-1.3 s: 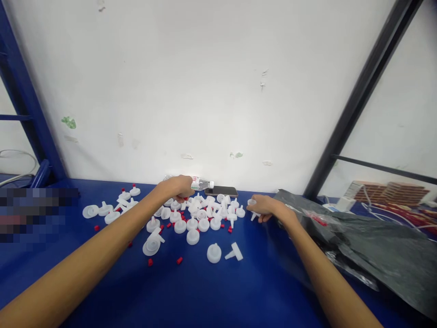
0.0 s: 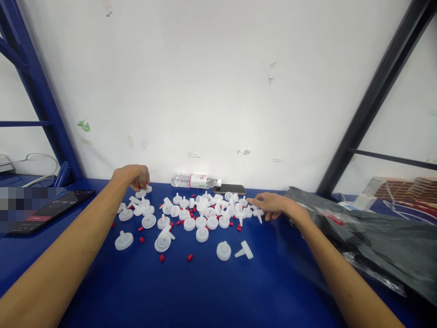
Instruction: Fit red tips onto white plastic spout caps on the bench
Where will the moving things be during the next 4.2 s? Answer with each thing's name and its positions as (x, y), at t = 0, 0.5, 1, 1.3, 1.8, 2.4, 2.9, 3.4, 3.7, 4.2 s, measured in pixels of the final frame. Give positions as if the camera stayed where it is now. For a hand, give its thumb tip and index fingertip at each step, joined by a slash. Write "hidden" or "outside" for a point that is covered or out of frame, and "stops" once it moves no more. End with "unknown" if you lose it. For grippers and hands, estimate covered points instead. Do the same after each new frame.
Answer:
white plastic spout cap: (147, 190) (160, 183) (237, 178) (245, 174) (243, 194) (245, 195) hidden hidden hidden hidden
small red tip: (146, 185) (158, 178) (231, 173) (230, 182) (229, 194) hidden hidden hidden hidden hidden
left hand: (153, 188)/(150, 187) (167, 176)/(164, 177) (234, 177)/(235, 180) (231, 177)/(228, 179) (233, 200)/(229, 199) (233, 202)/(230, 200) (232, 198)/(227, 198) (216, 171)/(209, 176) (153, 170)/(150, 176) (146, 182)/(146, 186)
right hand: (247, 200)/(254, 207) (249, 193)/(258, 202) (234, 172)/(228, 174) (241, 172)/(239, 174) (238, 197)/(245, 199) (240, 190)/(246, 198) (250, 184)/(253, 192) (245, 187)/(247, 197) (241, 189)/(239, 196) (246, 187)/(244, 195)

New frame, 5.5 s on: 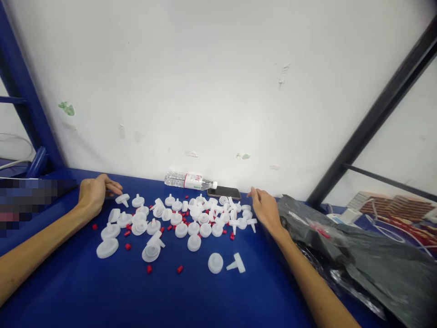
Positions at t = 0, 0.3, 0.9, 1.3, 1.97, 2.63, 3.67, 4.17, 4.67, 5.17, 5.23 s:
left hand: (116, 175)/(118, 178) (114, 176)/(116, 180) (112, 178)/(112, 192) (112, 180)/(114, 192) (119, 172)/(121, 177) unknown
right hand: (253, 189)/(248, 199) (256, 189)/(251, 206) (253, 197)/(250, 215) (255, 194)/(252, 212) (252, 194)/(247, 211) (256, 201)/(249, 202) unknown

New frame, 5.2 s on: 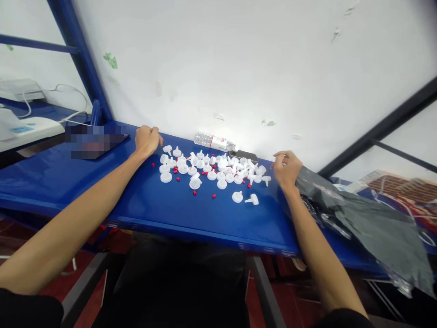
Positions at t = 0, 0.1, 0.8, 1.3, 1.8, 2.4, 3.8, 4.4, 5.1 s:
left hand: (155, 130)/(163, 139) (157, 128)/(163, 138) (171, 132)/(168, 134) (165, 130)/(168, 140) (167, 129)/(170, 141) (171, 128)/(169, 134) (157, 128)/(159, 134) stops
right hand: (281, 156)/(271, 165) (283, 156)/(273, 165) (280, 156)/(271, 167) (288, 153)/(279, 164) (281, 156)/(274, 167) (273, 152)/(265, 165) (268, 158)/(262, 157) (265, 157)/(257, 158) (274, 156)/(263, 158)

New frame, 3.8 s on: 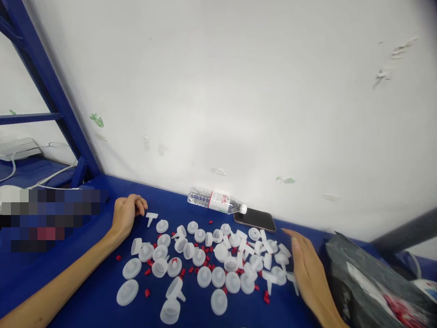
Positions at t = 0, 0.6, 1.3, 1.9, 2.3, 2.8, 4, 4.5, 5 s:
left hand: (144, 191)/(147, 195) (143, 190)/(146, 199) (141, 193)/(137, 210) stops
right hand: (295, 243)/(284, 232) (291, 243)/(277, 234) (306, 243)/(287, 236) (301, 242)/(284, 239) stops

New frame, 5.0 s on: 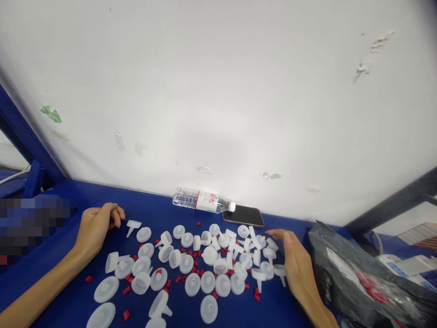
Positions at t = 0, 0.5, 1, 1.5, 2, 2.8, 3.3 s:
left hand: (120, 199)/(115, 219) (129, 205)/(131, 190) (131, 211)/(131, 195) (131, 208)/(129, 194) (115, 200)/(113, 220) (115, 195)/(110, 191) unknown
right hand: (288, 236)/(271, 235) (283, 236)/(279, 216) (275, 240)/(272, 220) (277, 241)/(275, 219) (289, 234)/(291, 246) (303, 257)/(299, 256) (297, 241)/(284, 228)

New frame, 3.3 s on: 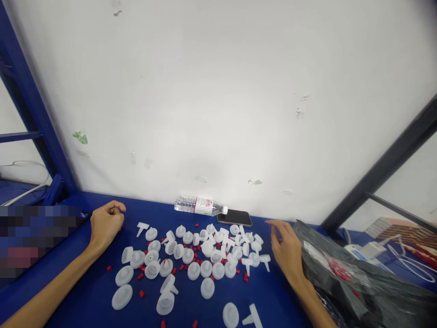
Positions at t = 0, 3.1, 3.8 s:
right hand: (275, 231)/(266, 223) (271, 253)/(266, 265) (268, 232)/(269, 222)

